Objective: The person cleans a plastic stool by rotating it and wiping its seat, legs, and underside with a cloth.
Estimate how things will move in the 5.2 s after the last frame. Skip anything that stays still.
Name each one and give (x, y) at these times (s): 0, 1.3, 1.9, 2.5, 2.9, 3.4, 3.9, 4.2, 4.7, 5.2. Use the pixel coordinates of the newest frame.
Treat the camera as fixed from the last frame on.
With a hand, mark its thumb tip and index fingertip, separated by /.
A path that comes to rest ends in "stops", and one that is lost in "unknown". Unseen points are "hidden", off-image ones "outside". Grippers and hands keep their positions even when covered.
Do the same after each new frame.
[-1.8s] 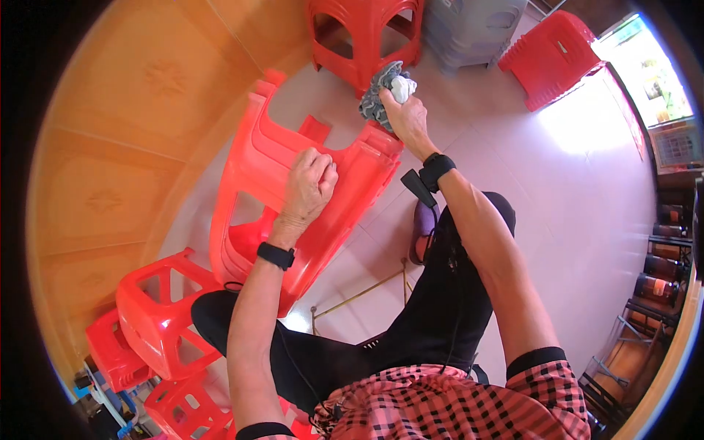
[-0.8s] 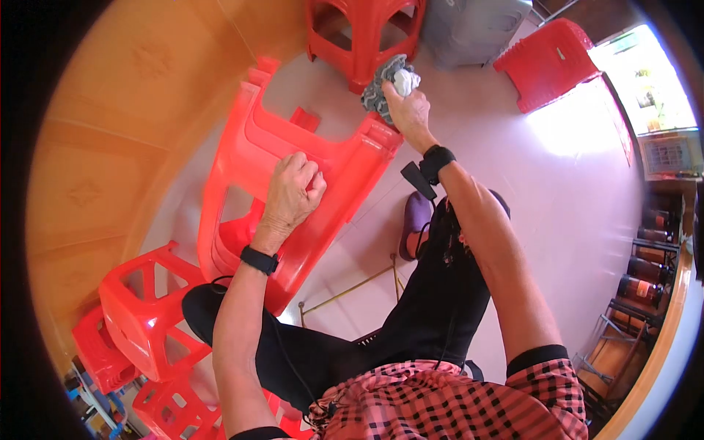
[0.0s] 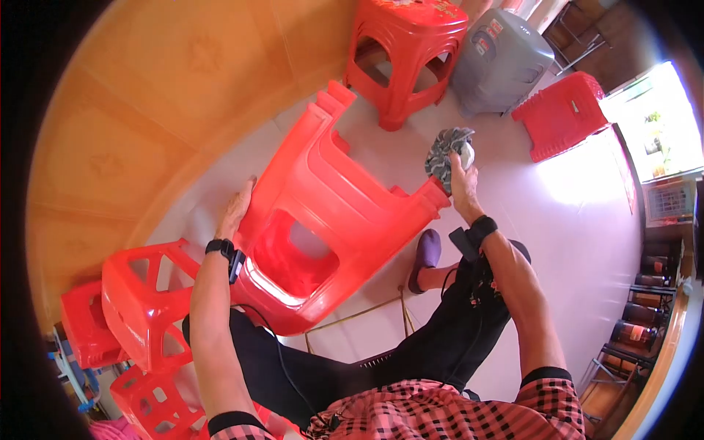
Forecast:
stack of nested red plastic stools: (319, 220) (346, 199) (352, 202) (347, 197) (317, 204) (301, 211) (307, 191) (304, 191) (305, 196) (307, 198)
grey and white cloth: (450, 153) (458, 121) (456, 144) (456, 142) (428, 140) (420, 142) (416, 116) (414, 112) (407, 110) (405, 111)
left hand: (251, 173)/(254, 188) (296, 208)/(294, 218) (341, 239)/(332, 244) (441, 207)/(446, 198) (417, 206)/(420, 199) (398, 206)/(399, 198) (413, 172)/(411, 165) (414, 165)/(411, 161) (418, 160)/(413, 159) (416, 159)/(410, 160)
right hand: (452, 149)/(450, 154) (442, 127)/(461, 123) (446, 147)/(461, 152) (446, 147)/(460, 152) (416, 147)/(435, 149) (406, 150)/(424, 152) (408, 121)/(427, 125) (406, 116)/(423, 120) (402, 115)/(418, 118) (401, 116)/(415, 118)

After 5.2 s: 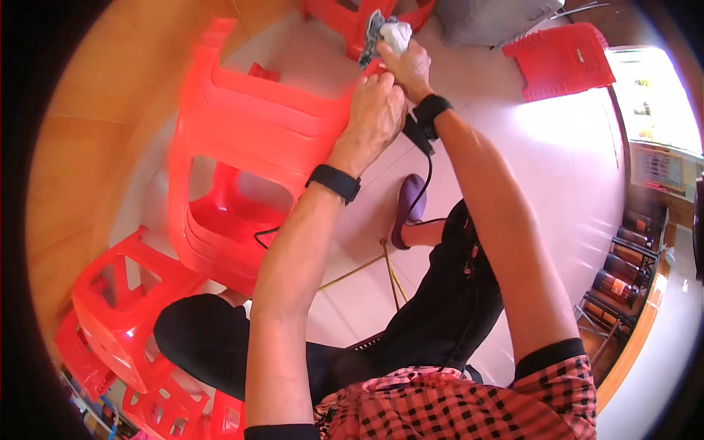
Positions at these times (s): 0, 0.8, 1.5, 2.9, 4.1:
stack of nested red plastic stools: (259, 159) (261, 157) (270, 137) (335, 193) (298, 210)
grey and white cloth: (385, 35) (398, 47) (431, 83) (452, 36) (432, 36)
left hand: (404, 96)/(395, 98) (188, 127)/(203, 120) (194, 113)/(208, 102) (401, 195)/(397, 170) (387, 122)/(397, 117)
right hand: (380, 41)/(398, 44) (392, 53)/(410, 57) (422, 89)/(441, 93) (426, 64)/(456, 50) (406, 56)/(442, 49)

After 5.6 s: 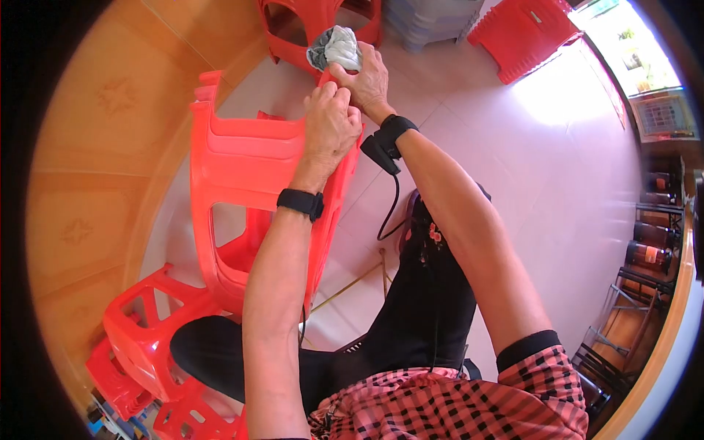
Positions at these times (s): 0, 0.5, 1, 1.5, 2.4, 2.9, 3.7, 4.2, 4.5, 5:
stack of nested red plastic stools: (264, 192) (259, 200) (253, 202) (252, 207) (251, 217) (258, 211) (262, 189) (264, 201) (227, 208) (212, 192)
grey and white cloth: (334, 49) (329, 50) (325, 50) (318, 54) (319, 52) (215, 249) (206, 289) (182, 281) (169, 165) (297, 92)
left hand: (349, 103)/(346, 98) (337, 108)/(334, 107) (341, 99)/(337, 104) (329, 117)/(327, 109) (310, 135)/(313, 113) (208, 325)/(209, 314) (186, 334)/(194, 324) (200, 303)/(212, 289) (145, 280)/(154, 258) (131, 231)/(141, 222)
right hand: (331, 65)/(357, 44) (323, 67)/(350, 42) (324, 67)/(345, 45) (316, 67)/(339, 45) (314, 66)/(338, 42) (210, 245)/(218, 242) (203, 284)/(224, 265) (190, 276)/(202, 271) (182, 131)/(190, 163) (307, 70)/(275, 80)

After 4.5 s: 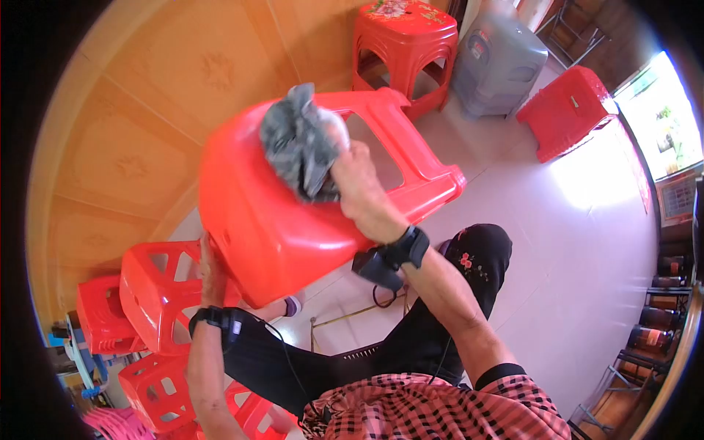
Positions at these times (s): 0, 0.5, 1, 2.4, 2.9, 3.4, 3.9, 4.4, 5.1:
stack of nested red plastic stools: (313, 198) (307, 181) (335, 187) (336, 188) (336, 185) (337, 178) (334, 183) (326, 185) (323, 185)
grey and white cloth: (303, 143) (395, 132) (436, 152) (442, 153) (443, 163) (445, 149) (442, 161) (434, 171) (433, 173)
left hand: (201, 232)/(213, 219) (216, 183)/(221, 182) (245, 171)/(249, 175) (254, 170)/(254, 166) (252, 167)/(256, 167) (242, 158)/(256, 165) (245, 164)/(253, 172) (275, 254)/(276, 251) (359, 257)/(353, 236)
right hand: (327, 125)/(314, 150) (407, 119)/(382, 118) (438, 150)/(415, 150) (446, 165)/(431, 169) (447, 168)/(427, 179) (436, 164)/(427, 171) (440, 168)/(424, 174) (432, 173)/(417, 181) (433, 171)/(412, 178)

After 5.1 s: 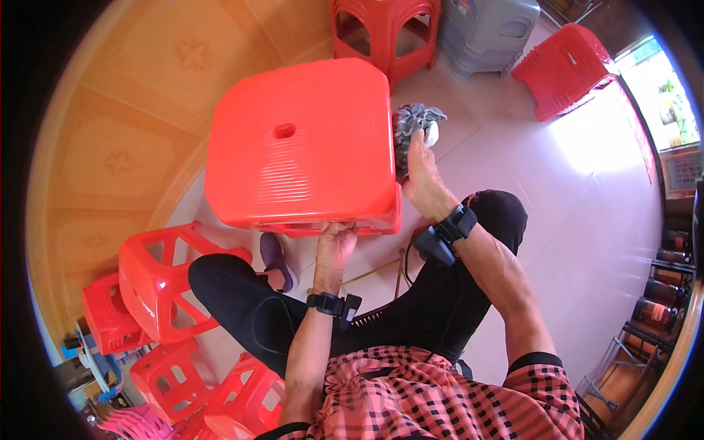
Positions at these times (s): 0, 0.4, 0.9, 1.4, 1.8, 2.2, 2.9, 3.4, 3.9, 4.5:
stack of nested red plastic stools: (300, 148) (303, 146) (302, 148) (309, 148) (304, 148) (301, 157) (296, 166) (303, 167) (301, 168) (294, 171)
grey and white cloth: (417, 128) (413, 126) (417, 133) (416, 148) (418, 182) (414, 217) stops
left hand: (343, 221)/(336, 199) (330, 229)/(329, 214) (341, 223)/(339, 209) (357, 219)/(362, 221) (364, 224)/(367, 226) (363, 235)/(360, 228) (358, 243)/(356, 232) (351, 236)/(351, 229) (353, 243)/(352, 231) unknown
right hand: (415, 124)/(395, 134) (413, 126)/(392, 137) (414, 131)/(397, 141) (413, 148)/(408, 162) (422, 170)/(408, 176) (417, 208)/(410, 225) (414, 214)/(409, 233) (413, 213)/(403, 233) stops

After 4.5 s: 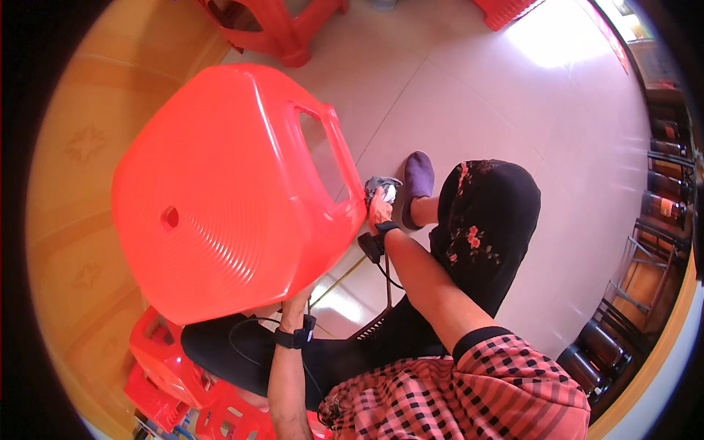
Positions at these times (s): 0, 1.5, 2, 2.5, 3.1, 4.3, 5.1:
stack of nested red plastic stools: (238, 192) (237, 184) (231, 180) (242, 190) (226, 200) (220, 188) (219, 200)
grey and white cloth: (383, 189) (382, 191) (377, 191) (379, 183) (308, 75) (353, 54) (332, 78)
right hand: (381, 182)/(374, 201) (379, 182)/(377, 203) (374, 183)/(373, 202) (375, 176)/(374, 193) (311, 66)/(310, 82) (343, 65)/(341, 73) (325, 72)/(312, 89)

